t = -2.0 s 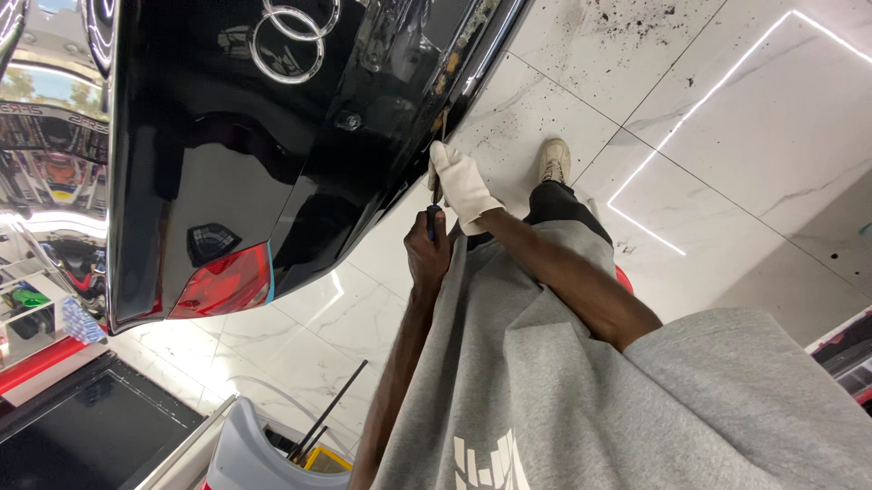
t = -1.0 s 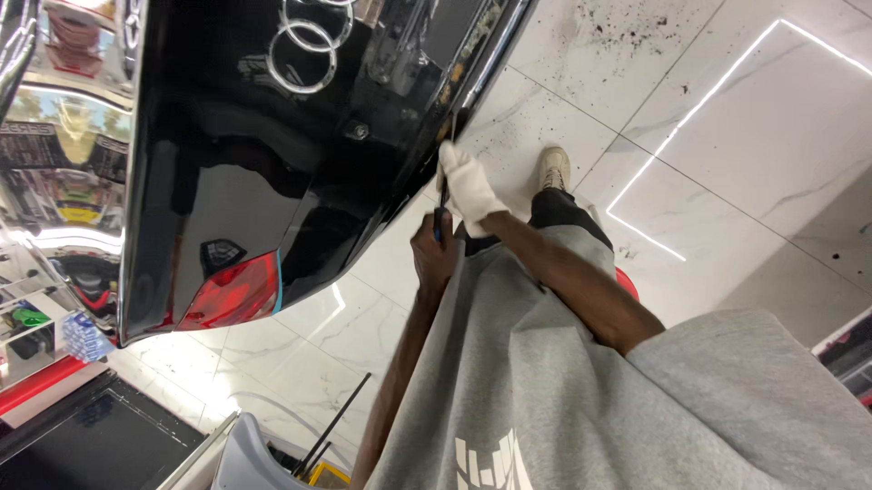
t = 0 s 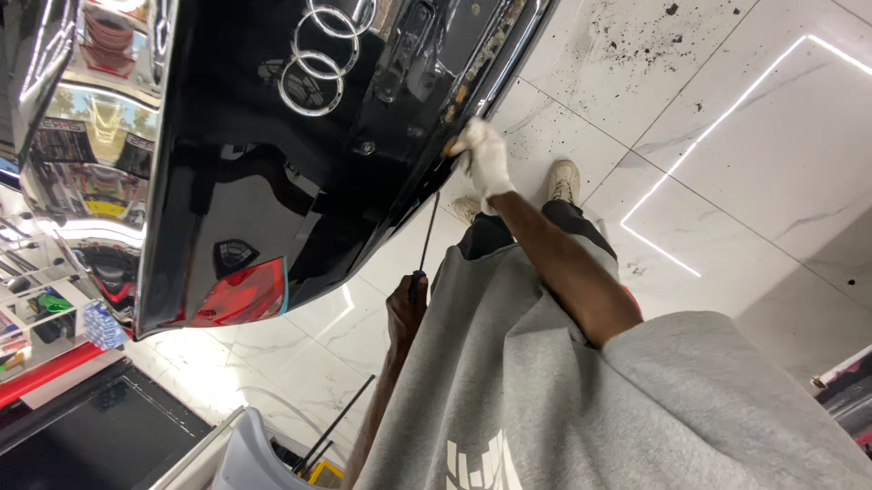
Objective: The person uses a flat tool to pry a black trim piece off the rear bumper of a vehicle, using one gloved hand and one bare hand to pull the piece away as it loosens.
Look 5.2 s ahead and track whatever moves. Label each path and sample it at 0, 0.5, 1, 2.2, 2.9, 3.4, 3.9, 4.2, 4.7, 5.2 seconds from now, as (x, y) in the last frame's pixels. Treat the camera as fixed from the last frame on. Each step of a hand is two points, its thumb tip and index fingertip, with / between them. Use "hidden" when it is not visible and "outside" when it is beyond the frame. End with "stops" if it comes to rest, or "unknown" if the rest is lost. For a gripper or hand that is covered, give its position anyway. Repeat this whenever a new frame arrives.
long flat screwdriver with dark blue handle: (425, 249) (421, 255) (432, 264) (441, 268) (406, 239) stops
left hand: (425, 277)/(425, 283) (423, 279)/(424, 287) (433, 288)/(431, 293) (447, 295)/(445, 303) (400, 264)/(401, 272) (404, 266)/(404, 272) (405, 258)/(403, 266) (407, 262)/(402, 274) stops
right hand: (454, 126)/(454, 139) (507, 120)/(485, 129) (432, 187)/(474, 132) (446, 222)/(439, 187) (415, 196)/(409, 212) (417, 201)/(407, 221) stops

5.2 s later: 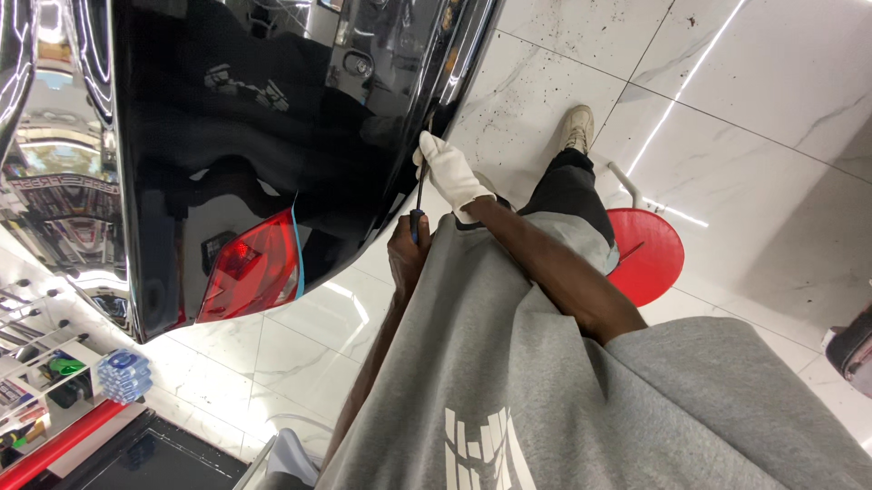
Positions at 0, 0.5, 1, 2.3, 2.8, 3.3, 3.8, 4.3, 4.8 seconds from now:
long flat screwdriver with dark blue handle: (421, 188) (425, 186) (424, 192) (437, 160) (402, 234) (408, 231) (411, 221) stops
left hand: (425, 218)/(422, 227) (425, 216)/(422, 222) (426, 219)/(424, 224) (435, 187)/(430, 197) (401, 259)/(399, 272) (407, 256)/(406, 267) (407, 250)/(408, 256) (412, 252)/(411, 258) (414, 244)/(411, 257)
right hand: (425, 136)/(419, 162) (427, 136)/(417, 162) (424, 141)/(420, 168) (445, 103)/(432, 129) (430, 114)/(425, 135) (423, 113)/(421, 120) (432, 101)/(426, 126) (444, 105)/(429, 129) (483, 114)/(483, 112)

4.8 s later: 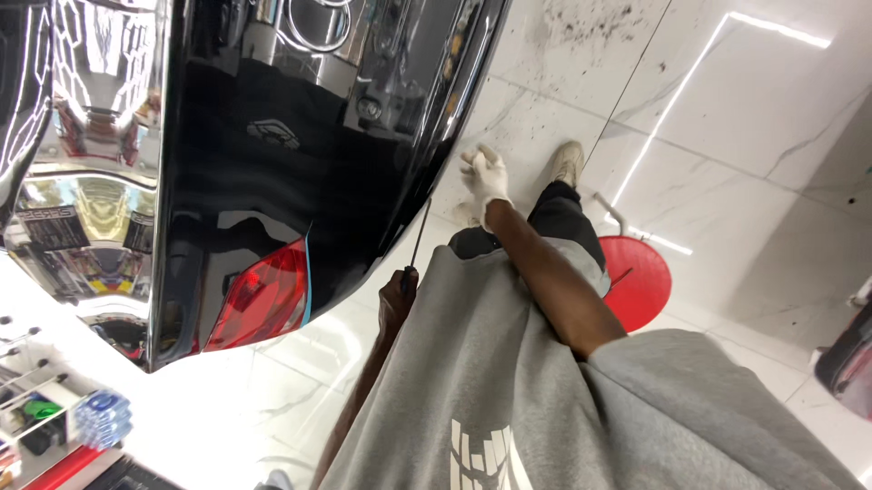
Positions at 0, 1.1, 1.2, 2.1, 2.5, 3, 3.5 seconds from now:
long flat screwdriver with dark blue handle: (416, 250) (513, 66) (529, 29) outside outside outside outside
left hand: (416, 270)/(412, 283) (520, 116)/(526, 110) (488, 112)/(480, 100) outside outside outside outside
right hand: (479, 148)/(478, 146) (509, 75)/(539, 84) (527, 49)/(541, 70) outside outside outside outside

